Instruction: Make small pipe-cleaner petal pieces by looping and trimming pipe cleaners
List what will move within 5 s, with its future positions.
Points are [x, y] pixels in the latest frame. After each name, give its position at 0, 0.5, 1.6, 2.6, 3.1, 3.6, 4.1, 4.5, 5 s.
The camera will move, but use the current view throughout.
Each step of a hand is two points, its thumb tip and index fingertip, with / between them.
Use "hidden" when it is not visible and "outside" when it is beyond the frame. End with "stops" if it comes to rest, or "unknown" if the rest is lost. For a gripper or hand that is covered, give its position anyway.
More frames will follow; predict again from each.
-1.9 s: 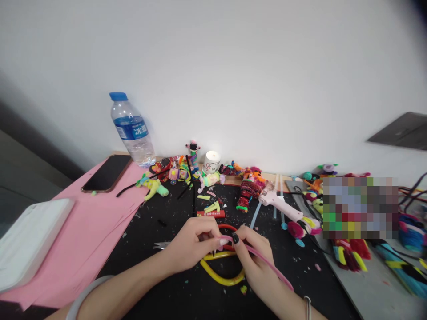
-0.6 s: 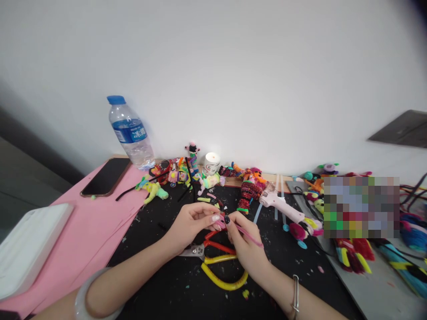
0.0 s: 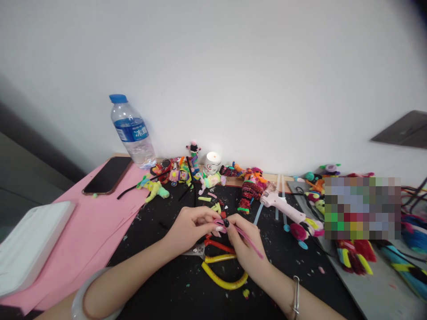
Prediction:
pink pipe cleaner: [239, 231] [238, 234] [239, 230] [224, 227] [216, 222] [215, 226] [218, 239] [222, 234] [224, 229]
left hand: [221, 226]/[222, 222] [221, 229]/[221, 227] [220, 229]/[219, 230] [217, 214]/[217, 225] [218, 215]/[217, 223] [219, 224]/[212, 233] [219, 256]/[210, 259] [221, 245]/[213, 250] [221, 235]/[221, 239]
right hand: [227, 223]/[224, 234] [225, 226]/[225, 239] [228, 223]/[230, 234] [228, 232]/[224, 225] [224, 233]/[221, 238] [227, 231]/[229, 247] [222, 235]/[224, 250] [226, 231]/[225, 249] [229, 226]/[229, 243]

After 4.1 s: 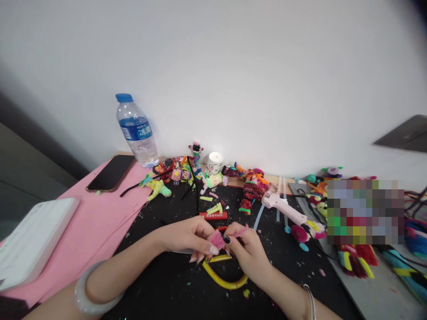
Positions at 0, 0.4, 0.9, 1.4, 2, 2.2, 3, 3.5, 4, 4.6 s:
pink pipe cleaner: [220, 238] [224, 234] [225, 228] [225, 229] [222, 234] [225, 235] [222, 238] [223, 232] [220, 228] [217, 233]
left hand: [221, 255]/[211, 258] [223, 244]/[215, 249] [222, 235]/[223, 239] [219, 238]/[215, 247] [222, 238]/[215, 241] [222, 237]/[214, 243] [221, 238]/[216, 245] [222, 232]/[211, 244] [220, 231]/[225, 227] [222, 226]/[223, 224]
right hand: [224, 235]/[225, 250] [227, 231]/[227, 248] [230, 226]/[231, 243] [230, 225]/[232, 244] [226, 231]/[227, 246] [232, 227]/[240, 245] [227, 234]/[235, 250] [230, 230]/[233, 244] [231, 226]/[232, 241] [226, 228]/[229, 243]

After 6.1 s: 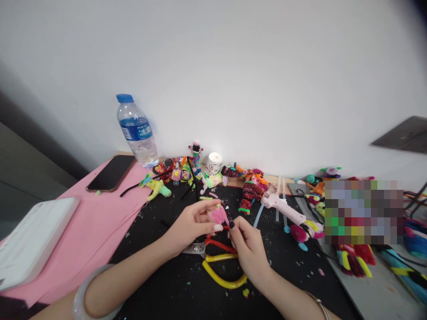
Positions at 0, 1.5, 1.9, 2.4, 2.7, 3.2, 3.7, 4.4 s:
pink pipe cleaner: [218, 216] [218, 236] [217, 231] [201, 202] [181, 182] [161, 171] [189, 188] [194, 202]
scissors with red and yellow handles: [209, 252] [209, 252] [209, 252] [209, 252] [207, 250] [212, 248] [225, 239] [228, 232]
left hand: [222, 226]/[222, 204] [229, 253]/[220, 258] [227, 245]/[220, 250] [212, 206]/[210, 217] [192, 183]/[192, 193] [172, 171]/[174, 179] [199, 191]/[197, 199] [201, 200]/[198, 213]
right hand: [231, 224]/[233, 240] [227, 234]/[229, 252] [228, 231]/[228, 245] [224, 247]/[218, 239] [223, 264]/[212, 236] [228, 265]/[220, 248] [218, 259]/[232, 257] [225, 243]/[234, 247]

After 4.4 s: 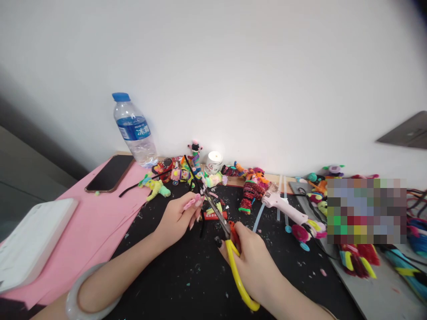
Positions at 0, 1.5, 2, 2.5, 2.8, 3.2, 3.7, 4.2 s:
pink pipe cleaner: [193, 203] [197, 198] [206, 209] [220, 234] [221, 228] [223, 226] [224, 226] [221, 228]
scissors with red and yellow handles: [228, 234] [231, 226] [238, 227] [229, 229] [232, 226] [236, 224] [239, 222] [233, 226]
left hand: [200, 200]/[197, 213] [204, 201]/[204, 212] [210, 212]/[211, 229] [221, 232]/[219, 258] [217, 217]/[212, 231] [218, 226]/[216, 231] [215, 224]/[216, 232] [220, 229]/[223, 234]
right hand: [225, 244]/[235, 247] [224, 235]/[237, 247] [227, 236]/[234, 242] [217, 240]/[225, 238] [222, 239]/[226, 236] [224, 234]/[228, 232] [226, 233]/[229, 231] [222, 237]/[226, 234]

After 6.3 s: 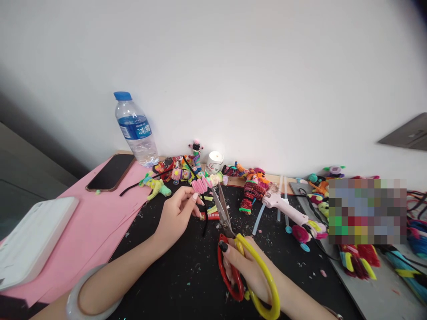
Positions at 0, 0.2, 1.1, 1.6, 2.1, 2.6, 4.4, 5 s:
pink pipe cleaner: [202, 185] [201, 185] [210, 195] [215, 199] [221, 204] [221, 205] [220, 208] [217, 205]
left hand: [198, 196]/[198, 198] [198, 195]/[198, 197] [204, 203]/[206, 209] [208, 208]/[208, 214] [213, 215]/[215, 220] [214, 215]/[214, 223] [216, 212]/[220, 204] [213, 208]/[217, 205]
right hand: [221, 244]/[232, 277] [221, 244]/[231, 265] [224, 252]/[232, 257] [225, 251]/[233, 255] [225, 245]/[229, 252] [224, 242]/[234, 257] unknown

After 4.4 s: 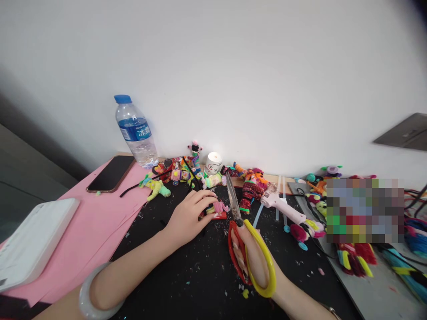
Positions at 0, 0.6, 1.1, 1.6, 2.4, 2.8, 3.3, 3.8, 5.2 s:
pink pipe cleaner: [219, 208] [216, 205] [206, 189] [201, 192] [204, 194] [205, 192] [206, 195] stops
scissors with red and yellow handles: hidden hidden [235, 222] [231, 221] [226, 224] [224, 226] stops
left hand: [214, 211]/[219, 204] [211, 208]/[216, 205] [201, 191]/[201, 188] [196, 189]/[194, 185] [201, 194]/[200, 188] [201, 192]/[199, 189] [202, 196]/[199, 195] [202, 195]/[198, 196] [202, 195]/[193, 193]

